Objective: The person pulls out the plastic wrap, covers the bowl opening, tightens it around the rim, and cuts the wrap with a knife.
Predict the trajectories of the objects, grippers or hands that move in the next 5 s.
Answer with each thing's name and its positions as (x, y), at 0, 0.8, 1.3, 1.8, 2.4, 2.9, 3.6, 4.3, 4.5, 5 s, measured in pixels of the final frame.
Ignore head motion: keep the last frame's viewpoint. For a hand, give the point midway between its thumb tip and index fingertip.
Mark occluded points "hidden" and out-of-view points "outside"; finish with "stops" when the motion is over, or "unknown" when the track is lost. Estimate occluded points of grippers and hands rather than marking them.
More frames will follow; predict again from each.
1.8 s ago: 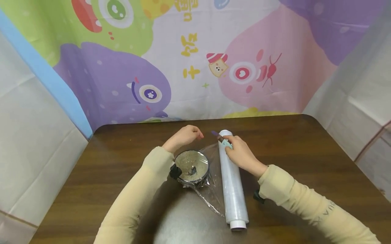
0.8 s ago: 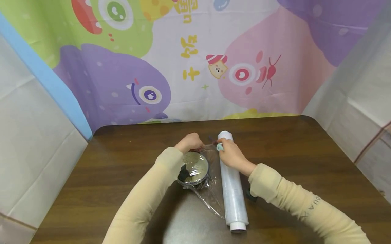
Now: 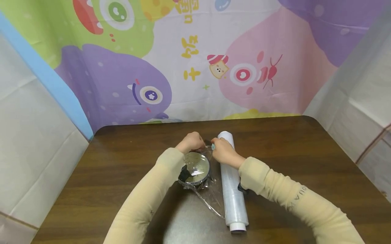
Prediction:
mint green folding knife: (213, 146) (213, 147) (217, 150) (216, 151) (212, 152) (216, 155) (219, 160) (222, 164) stops
right hand: (211, 145) (211, 145) (214, 148) (214, 149) (211, 150) (214, 152) (216, 156) (218, 161) stops

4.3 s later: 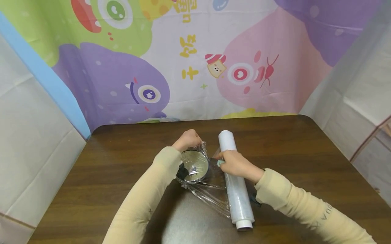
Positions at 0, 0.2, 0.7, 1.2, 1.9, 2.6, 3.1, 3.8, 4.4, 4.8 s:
mint green folding knife: (219, 163) (220, 164) (217, 164) (215, 166) (220, 176) (222, 191) (223, 201) (227, 216) (229, 221) (231, 223)
right hand: (216, 159) (217, 160) (215, 161) (212, 162) (217, 172) (218, 185) (220, 195) (224, 210) (227, 217) (228, 219)

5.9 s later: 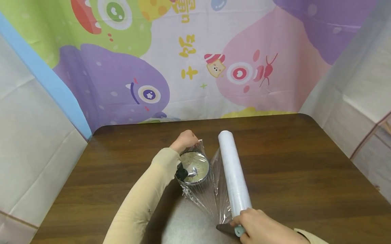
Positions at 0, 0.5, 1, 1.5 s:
mint green folding knife: (238, 230) (238, 224) (250, 177) (264, 160)
right hand: (234, 228) (234, 219) (244, 172) (259, 155)

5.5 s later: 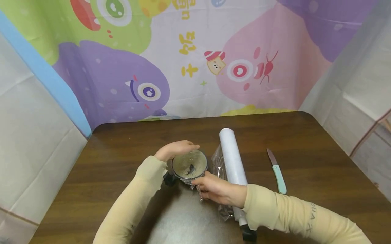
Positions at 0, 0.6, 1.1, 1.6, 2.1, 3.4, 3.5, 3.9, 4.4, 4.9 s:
left hand: (196, 146) (182, 146) (179, 150) (181, 153) (178, 153) (177, 147) (180, 145) (204, 144) (226, 148) (244, 157)
right hand: (193, 175) (202, 166) (196, 163) (198, 159) (197, 157) (209, 150) (214, 149) (236, 145) (268, 158) (281, 166)

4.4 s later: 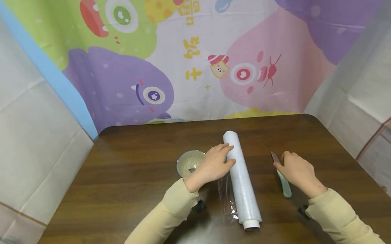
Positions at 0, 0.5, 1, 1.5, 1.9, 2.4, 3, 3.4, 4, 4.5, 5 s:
mint green folding knife: (281, 174) (281, 174) (281, 174) (284, 173) (281, 172) (271, 167) (265, 169) (262, 168) (261, 168) (261, 162) (264, 161)
left hand: (230, 151) (248, 160) (254, 166) (261, 167) (260, 162) (261, 161) (254, 164) (251, 164) (250, 163) (249, 157) (248, 153)
right hand: (272, 161) (286, 169) (286, 169) (282, 173) (277, 174) (268, 168) (260, 169) (259, 168) (258, 165) (257, 159) (258, 154)

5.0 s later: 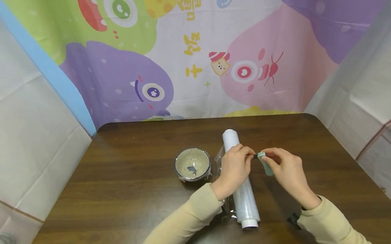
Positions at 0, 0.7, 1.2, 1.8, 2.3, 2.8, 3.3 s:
mint green folding knife: (263, 161) (259, 159) (256, 161) (251, 160) (251, 158) (261, 158) (266, 161)
left hand: (248, 152) (247, 155) (247, 158) (243, 156) (238, 155) (223, 154) (213, 155)
right hand: (258, 153) (254, 150) (251, 150) (248, 150) (247, 152) (257, 150) (261, 153)

